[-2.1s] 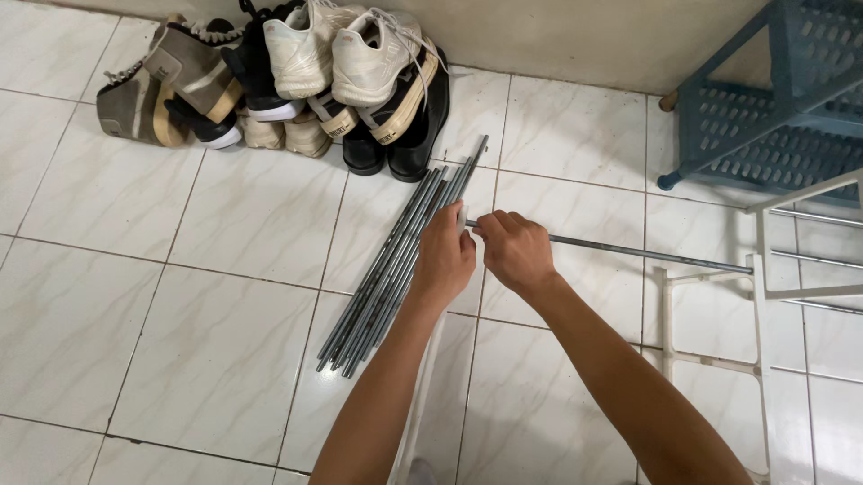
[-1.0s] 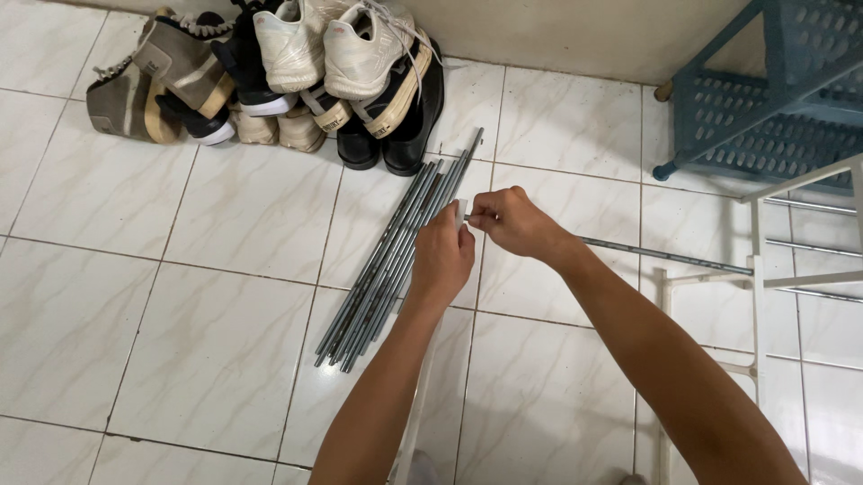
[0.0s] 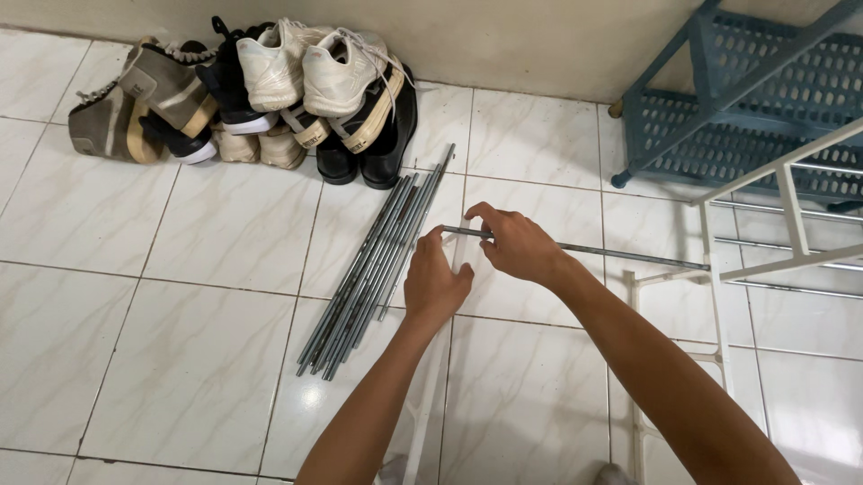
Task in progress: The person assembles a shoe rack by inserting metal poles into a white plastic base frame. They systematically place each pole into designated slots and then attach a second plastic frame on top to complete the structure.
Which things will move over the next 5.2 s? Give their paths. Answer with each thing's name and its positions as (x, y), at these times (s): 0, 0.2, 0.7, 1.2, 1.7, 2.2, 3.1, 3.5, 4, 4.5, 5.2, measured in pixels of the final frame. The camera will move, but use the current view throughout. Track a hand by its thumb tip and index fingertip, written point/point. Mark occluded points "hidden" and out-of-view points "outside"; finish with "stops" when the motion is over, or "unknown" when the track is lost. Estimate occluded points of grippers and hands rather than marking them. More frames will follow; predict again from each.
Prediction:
white plastic ladder frame: (429, 370) (419, 376) (442, 346) (494, 319) (504, 305) stops
white plastic ladder frame: (685, 357) (685, 357) (685, 357) (685, 357) (685, 357) (685, 357) (683, 396) (687, 392) (693, 381) (630, 384) (619, 383)
metal pole: (576, 248) (593, 239) (593, 239) (593, 239) (593, 239) (593, 239) (602, 263) (594, 265) (533, 277) (507, 287) (491, 266)
left hand: (468, 266)/(438, 228) (461, 257)/(447, 244) (479, 205)/(478, 205) (463, 198)/(466, 202) (467, 255)/(462, 243) (473, 274)/(465, 270) (611, 267)/(594, 262) (613, 260)/(589, 259) (540, 241)/(528, 252) (518, 256)/(514, 243) (493, 220)/(484, 202)
right hand: (488, 244)/(472, 217) (499, 246)/(483, 211) (478, 317)/(480, 273) (515, 264)/(508, 253) (524, 252)/(525, 231) (584, 295)/(578, 286) (652, 270)/(645, 257) (655, 266)/(642, 251) (670, 255)/(660, 241) (563, 257)/(573, 231) (472, 301)/(468, 300)

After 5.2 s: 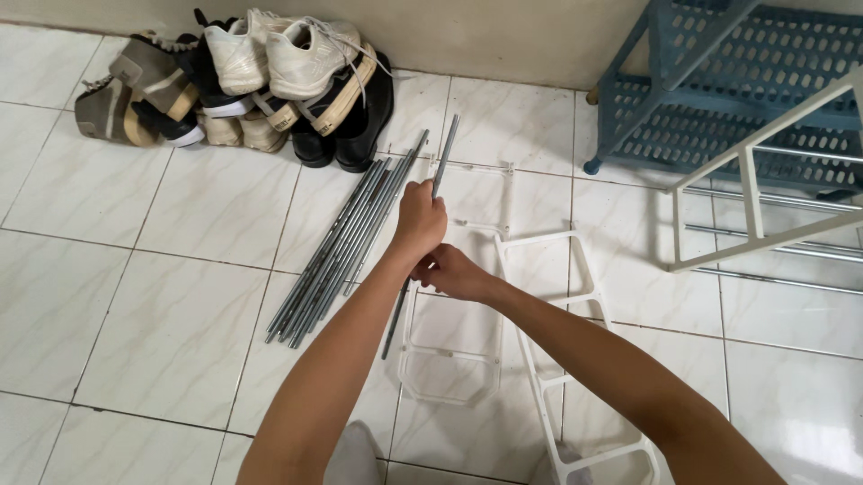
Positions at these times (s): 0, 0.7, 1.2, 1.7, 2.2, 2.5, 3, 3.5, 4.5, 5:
white plastic ladder frame: (573, 370) (573, 370) (573, 370) (573, 370) (581, 332) (572, 256) (528, 165) (496, 195) (375, 196) (373, 189)
metal pole: (421, 236) (376, 222) (370, 244) stops
left hand: (439, 196)/(433, 180) (375, 241)/(370, 238) (376, 253)/(370, 250) (373, 254)/(365, 249) (406, 247)/(404, 237) (427, 237)/(433, 217) (392, 201)/(385, 197) (387, 186)/(370, 156) (348, 233)/(328, 216) (345, 232)/(324, 217)
right hand: (416, 274)/(415, 275) (385, 228)/(386, 234) (428, 277)/(425, 262) (493, 295)/(498, 266) (499, 276)/(497, 253) (471, 260)/(449, 234) (476, 213)/(469, 176) (526, 214)/(535, 196) (448, 286)/(449, 267) (468, 279)/(467, 273)

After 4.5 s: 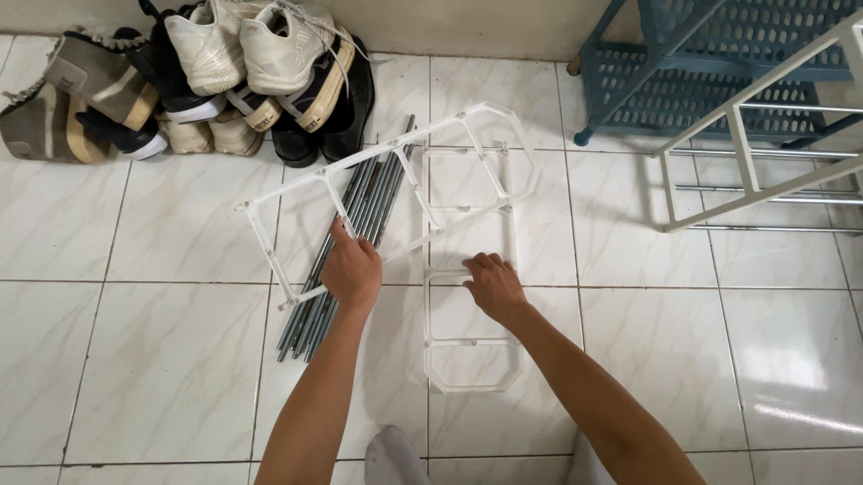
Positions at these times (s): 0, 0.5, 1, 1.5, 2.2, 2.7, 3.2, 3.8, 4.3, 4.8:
white plastic ladder frame: (469, 273) (484, 273) (519, 284) (532, 307) (529, 317) (517, 324) (503, 236) (538, 198) (541, 247) (536, 280)
white plastic ladder frame: (391, 199) (388, 192) (449, 196) (498, 199) (519, 212) stops
left hand: (361, 239)/(337, 223) (357, 239)/(332, 225) (413, 226)/(394, 203) (462, 218)/(443, 193) (490, 228)/(478, 210) (472, 278)/(461, 263) (503, 267)/(487, 244) (479, 218)/(469, 209) (500, 213)/(500, 203) (498, 278)/(485, 260)
right hand: (466, 284)/(466, 264) (487, 274)/(485, 268) (505, 280)/(516, 277) (516, 299)/(528, 299) (597, 269)/(591, 250) (547, 281)/(540, 274) (557, 225)/(563, 224) (581, 204)/(623, 173) (553, 233)/(565, 236) (555, 267)/(565, 277)

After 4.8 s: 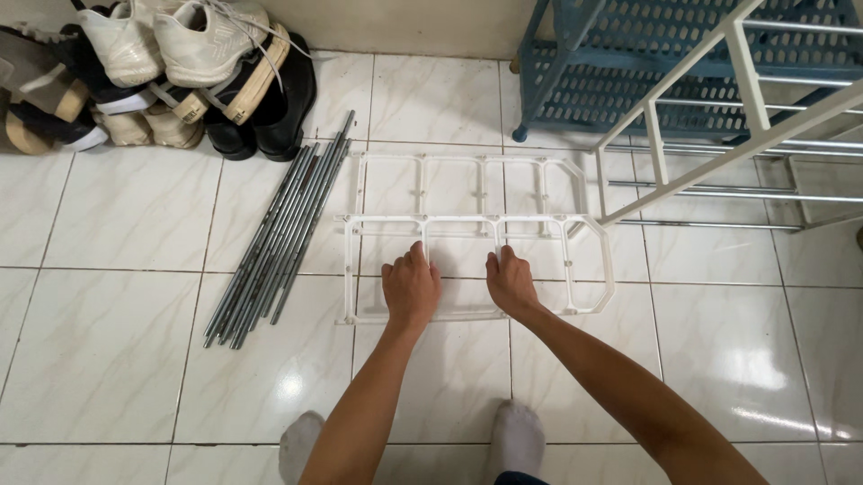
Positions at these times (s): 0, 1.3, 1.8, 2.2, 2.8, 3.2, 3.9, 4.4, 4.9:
white plastic ladder frame: (472, 268) (467, 277) (457, 293) stops
metal pole: (310, 236) (310, 236) (310, 236) (310, 236) (315, 240) (373, 180) (619, 125) (663, 137) (650, 121)
left hand: (431, 265)/(418, 248) (433, 262)/(427, 232) (415, 261)/(403, 231) (328, 255)/(320, 248) (323, 257)/(312, 252) (386, 222)/(381, 213) (476, 244)/(471, 209) (475, 272)/(470, 237) (491, 258)/(479, 220)
right hand: (490, 255)/(501, 265) (508, 246)/(502, 232) (487, 247)/(480, 227) (426, 256)/(412, 234) (408, 259)/(399, 242) (399, 259)/(393, 251) (542, 197)/(538, 196) (567, 192)/(563, 188) (563, 173)/(559, 169)

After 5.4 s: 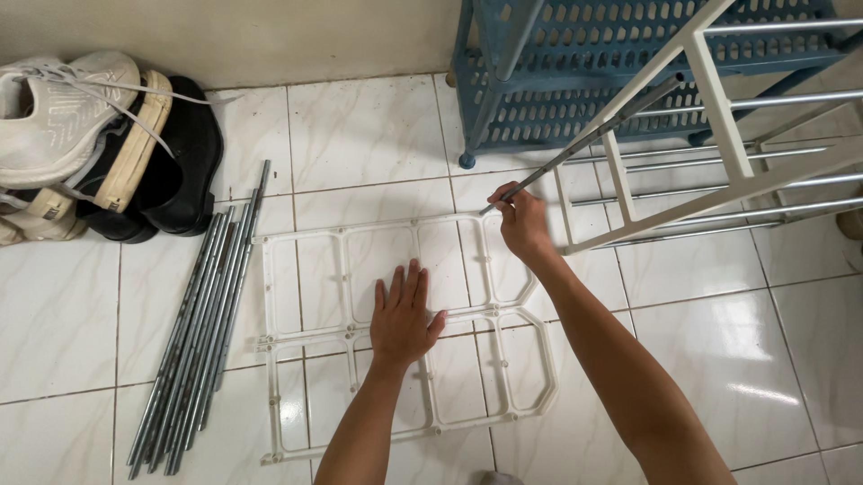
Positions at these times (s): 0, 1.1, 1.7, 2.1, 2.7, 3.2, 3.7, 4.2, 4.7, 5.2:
metal pole: (580, 145) (549, 140) stops
metal pole: (235, 294) (235, 294) (235, 294) (235, 294) (235, 294) (229, 301) (351, 193) (490, 121) (497, 139) (465, 143)
left hand: (443, 310)/(421, 270) (441, 307)/(421, 268) (441, 307)/(420, 268) (399, 299)/(382, 268) (242, 340)/(232, 324) (253, 332)/(233, 329) (354, 289)/(353, 275) (398, 276)/(388, 253) (392, 289)/(369, 258) (393, 289)/(369, 258)
right hand: (501, 200)/(496, 197) (495, 198)/(489, 197) (484, 219)/(505, 195) (418, 262)/(423, 239) (316, 321)/(295, 296) (331, 314)/(316, 293) (370, 286)/(364, 277) (443, 229)/(441, 226) (436, 208)/(429, 205) (433, 207)/(423, 207)

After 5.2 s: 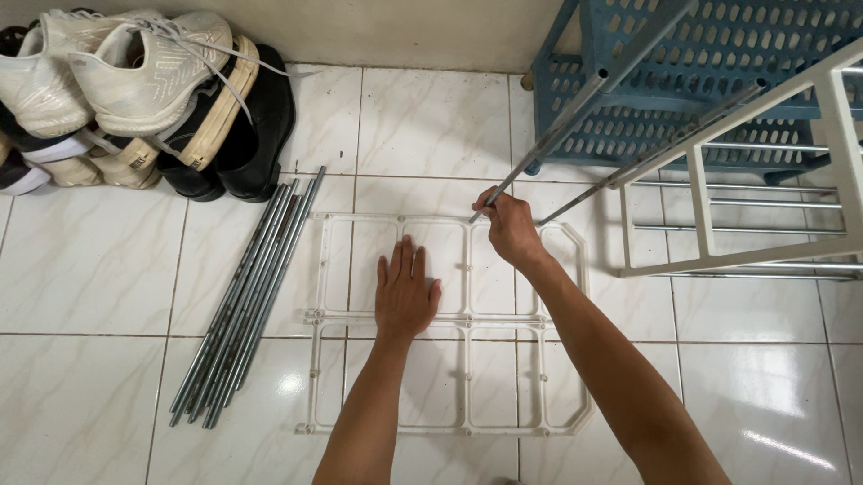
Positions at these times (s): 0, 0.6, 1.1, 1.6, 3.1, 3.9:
metal pole: (539, 145) (530, 141) (522, 156) (527, 155) stops
metal pole: (275, 286) (275, 286) (275, 286) (275, 286) (283, 280) (344, 172)
left hand: (437, 281)/(418, 248) (437, 281)/(419, 246) (435, 280)/(418, 247) (433, 280)/(417, 249) (281, 320)/(275, 307) (349, 264)/(351, 255)
right hand: (492, 205)/(481, 205) (487, 205)/(481, 204) (482, 208)/(479, 210) (478, 214)/(473, 214) (387, 310)/(374, 292) (367, 299)/(366, 281)

